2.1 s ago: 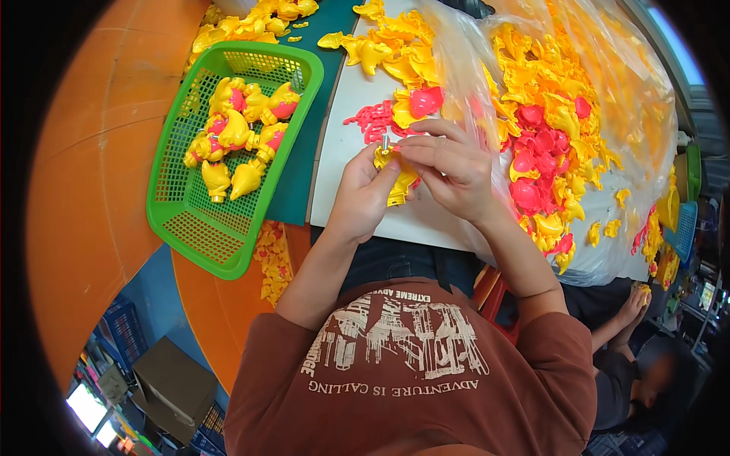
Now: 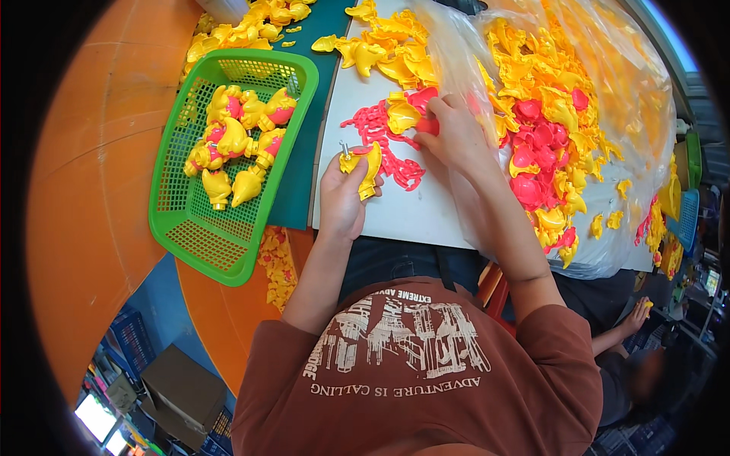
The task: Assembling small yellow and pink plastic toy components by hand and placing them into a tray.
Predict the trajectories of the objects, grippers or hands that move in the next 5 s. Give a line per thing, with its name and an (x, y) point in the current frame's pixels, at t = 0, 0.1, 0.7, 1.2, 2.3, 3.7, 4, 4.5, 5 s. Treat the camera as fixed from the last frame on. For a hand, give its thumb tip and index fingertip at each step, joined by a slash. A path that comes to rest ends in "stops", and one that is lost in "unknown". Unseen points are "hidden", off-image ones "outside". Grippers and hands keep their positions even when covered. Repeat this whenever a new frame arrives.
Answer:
yellow toy shell half with metal pin: (365, 169) (368, 169) (376, 161) (387, 147) (363, 151) (389, 165) stops
pink oval plastic piece: (428, 124) (426, 123) (400, 148) (376, 162) (348, 158) (387, 168) (385, 169) (392, 172) (392, 171)
yellow toy shell half: (401, 114) (401, 114) (401, 114) (401, 114) (397, 107) (404, 158) (400, 157) (407, 156) (401, 154)
left hand: (363, 157)/(365, 152) (366, 156)/(368, 152) (341, 140)/(373, 132) (342, 143)/(381, 125) (321, 145)/(353, 138) (356, 147)/(383, 126) (356, 148)/(382, 125) (359, 148)/(387, 125) (362, 150)/(384, 129)
right hand: (421, 128)/(432, 117) (421, 131)/(435, 122) (410, 171)/(404, 161) (392, 177)/(389, 168) (415, 126)/(404, 111) (398, 189)/(400, 145) (398, 186)/(397, 142) (404, 190)/(404, 144) (403, 186)/(399, 140)

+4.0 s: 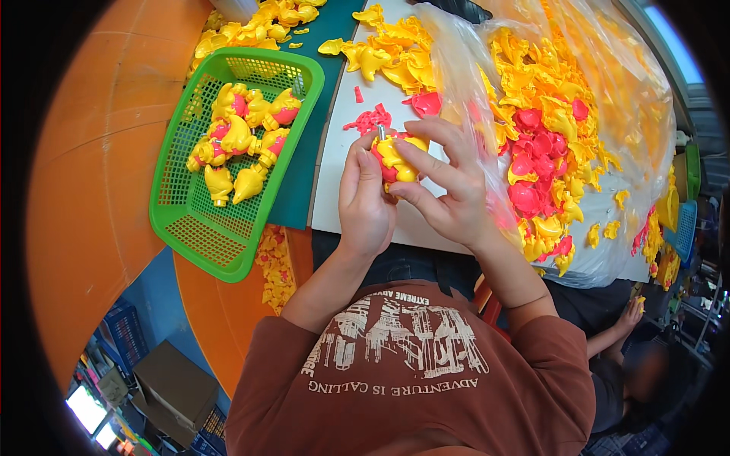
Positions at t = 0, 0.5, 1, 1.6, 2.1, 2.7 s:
left hand: (358, 149)/(384, 128) (361, 149)/(389, 127) (364, 151)/(386, 131) (400, 174)/(392, 137) (410, 165)/(400, 136) (399, 164)/(386, 142)
right hand: (398, 188)/(398, 145) (404, 192)/(405, 147) (403, 188)/(401, 142) (435, 151)/(422, 123) (432, 126)/(411, 127) (418, 123)/(401, 140)

